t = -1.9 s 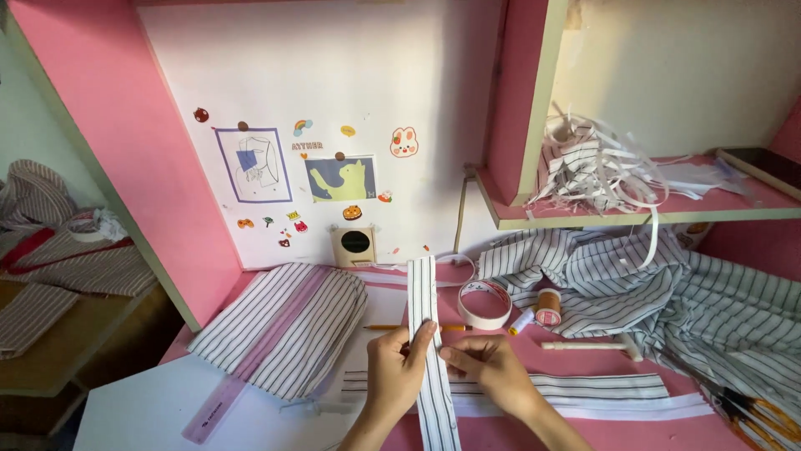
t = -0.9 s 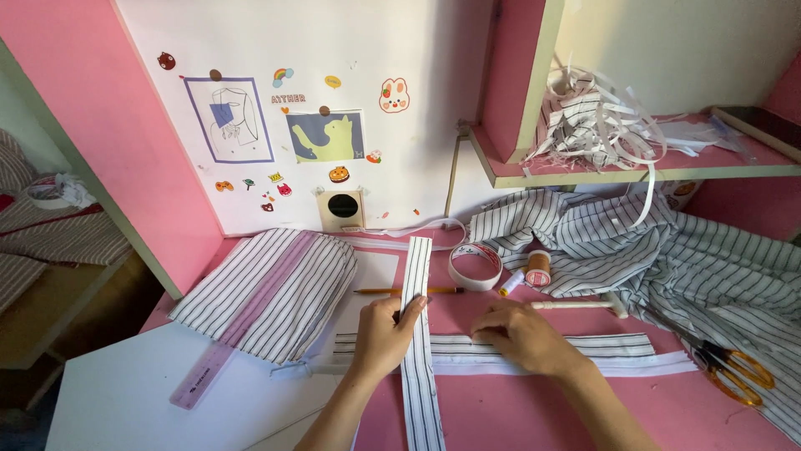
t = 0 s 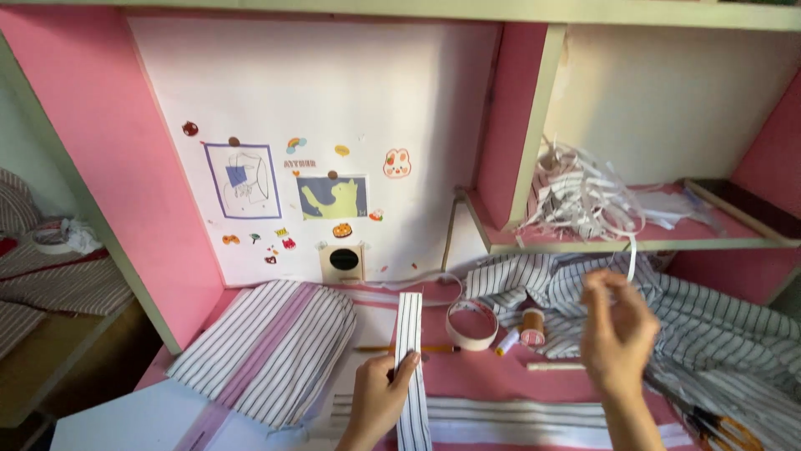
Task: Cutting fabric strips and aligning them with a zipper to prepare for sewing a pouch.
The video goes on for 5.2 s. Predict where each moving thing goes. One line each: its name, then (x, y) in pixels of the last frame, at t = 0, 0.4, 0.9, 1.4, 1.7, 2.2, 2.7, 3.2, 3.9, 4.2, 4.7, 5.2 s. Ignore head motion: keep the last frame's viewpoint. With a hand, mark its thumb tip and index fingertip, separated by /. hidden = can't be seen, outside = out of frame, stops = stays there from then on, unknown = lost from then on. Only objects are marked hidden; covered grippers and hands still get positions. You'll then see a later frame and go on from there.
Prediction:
white striped fabric strip: (413, 407) (409, 384) (404, 357) (450, 427) (456, 423) outside (493, 432) outside outside outside outside outside
right hand: (591, 280)/(583, 280) (571, 124)/(562, 106) (585, 171)/(580, 189) (464, 360)/(472, 370) (484, 352)/(475, 348) (465, 377)/(459, 378) (584, 326)/(581, 327) outside/(658, 441) outside outside outside outside

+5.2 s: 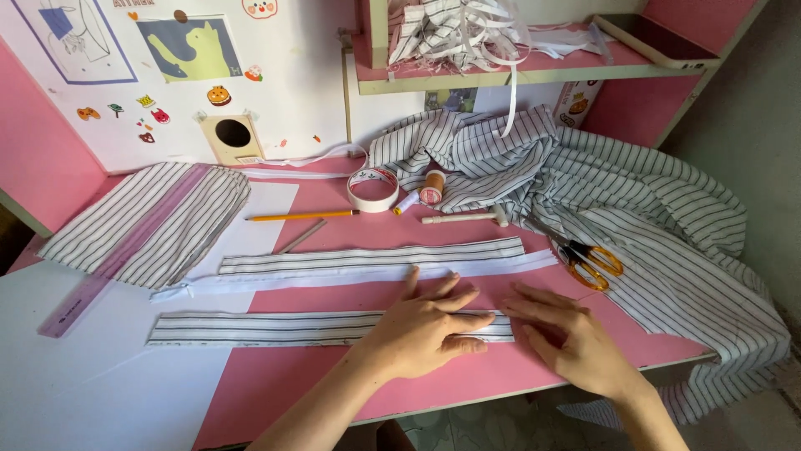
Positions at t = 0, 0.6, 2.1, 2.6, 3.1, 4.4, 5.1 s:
white striped fabric strip: (335, 328) (335, 328) hidden hidden (372, 307) (340, 311) (328, 335)
right hand: (525, 332)/(498, 307) (511, 347)/(502, 333) (413, 192)/(413, 179) (372, 67)/(372, 65) (394, 94)/(389, 92) (437, 273)/(433, 279) (420, 296)/(440, 279)

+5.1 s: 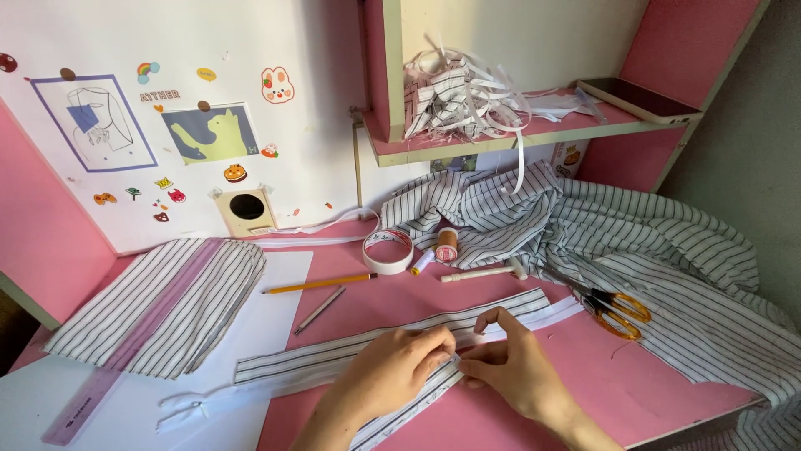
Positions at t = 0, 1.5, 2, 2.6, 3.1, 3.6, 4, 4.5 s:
white striped fabric strip: (388, 423) (374, 435) (371, 439) (370, 439) (368, 441) (361, 434) (371, 433) (391, 432)
left hand: (441, 353)/(442, 358) (449, 369)/(433, 349) (441, 368)/(434, 349) (446, 382)/(440, 350) (452, 385)/(438, 348) (437, 367)/(436, 336) (444, 348)/(468, 334) (444, 340)/(459, 347)
right hand: (460, 364)/(478, 343) (474, 357)/(476, 335) (465, 357)/(473, 345) (471, 359)/(454, 336) (473, 364)/(463, 354) (462, 363)/(465, 357) (463, 360)/(460, 368) (470, 359)/(463, 358)

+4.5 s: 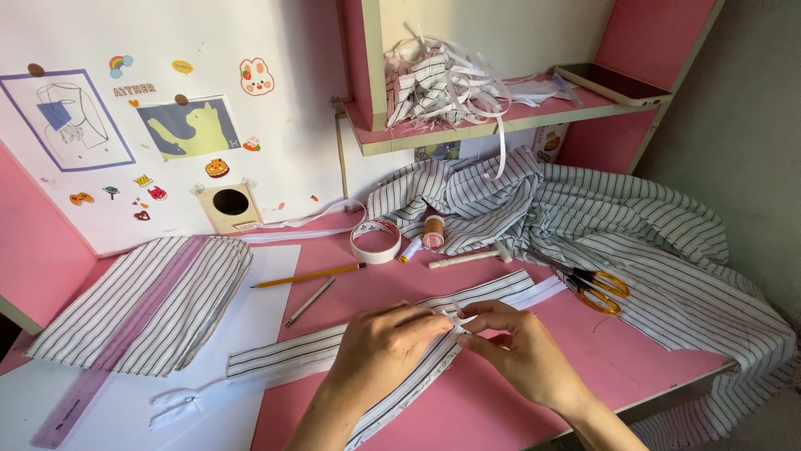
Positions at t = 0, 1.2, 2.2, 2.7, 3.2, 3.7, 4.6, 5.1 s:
white striped fabric strip: (386, 411) (412, 416) (422, 417) (405, 428) (405, 430) (393, 426) (328, 441) (321, 443)
left hand: (434, 320)/(448, 325) (452, 356)/(463, 365) (459, 352)/(469, 369) (466, 361)/(472, 368) (483, 358)/(471, 364) (479, 368)/(475, 363) (479, 373)/(473, 365) (475, 376)/(472, 370)
right hand: (460, 338)/(453, 338) (473, 349)/(485, 367) (491, 359)/(504, 377) (488, 360)/(505, 377) (490, 363)/(486, 353) (493, 354)/(499, 350) (482, 356)/(500, 351) (498, 371)/(503, 356)

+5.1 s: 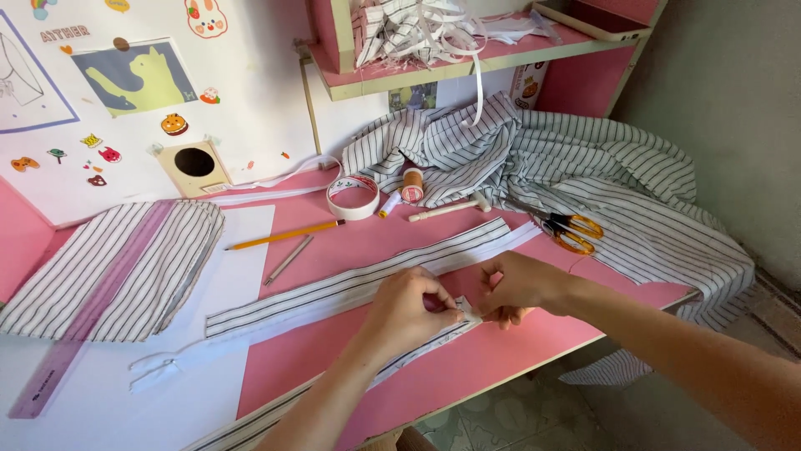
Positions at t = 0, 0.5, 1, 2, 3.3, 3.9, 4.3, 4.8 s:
white striped fabric strip: (307, 391) (307, 392) (305, 392) (300, 393) (444, 311) (319, 385) (312, 393) (305, 400)
left hand: (455, 317)/(452, 312) (460, 318)/(452, 316) (460, 319)/(449, 314) (460, 316)/(449, 315) (450, 320)/(444, 285) (467, 336)/(441, 277) (465, 337)/(446, 281) (460, 335)/(449, 309)
right hand: (478, 312)/(482, 298) (475, 310)/(466, 309) (467, 313)/(463, 316) (468, 307)/(465, 307) (477, 74)/(456, 46) (474, 308)/(473, 304) (457, 298)/(474, 314) (464, 301)/(497, 305)

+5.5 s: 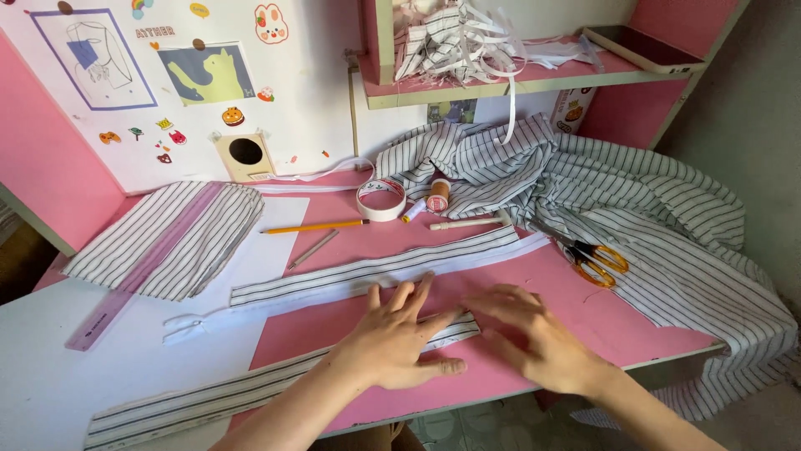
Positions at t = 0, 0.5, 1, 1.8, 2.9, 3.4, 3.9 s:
white striped fabric strip: (290, 373) (290, 373) (310, 383) (336, 378) (483, 332) (412, 350) (339, 382)
left hand: (464, 367)/(461, 309) (466, 368)/(448, 293) (421, 331)/(425, 351) (457, 345)/(465, 346) (459, 326)/(454, 328) (464, 326)/(455, 338) (448, 330)/(444, 344)
right hand: (482, 338)/(460, 301) (482, 370)/(468, 334) (481, 377)/(464, 310) (478, 377)/(476, 305) (482, 380)/(475, 309) (485, 379)/(470, 330) (487, 342)/(473, 321)

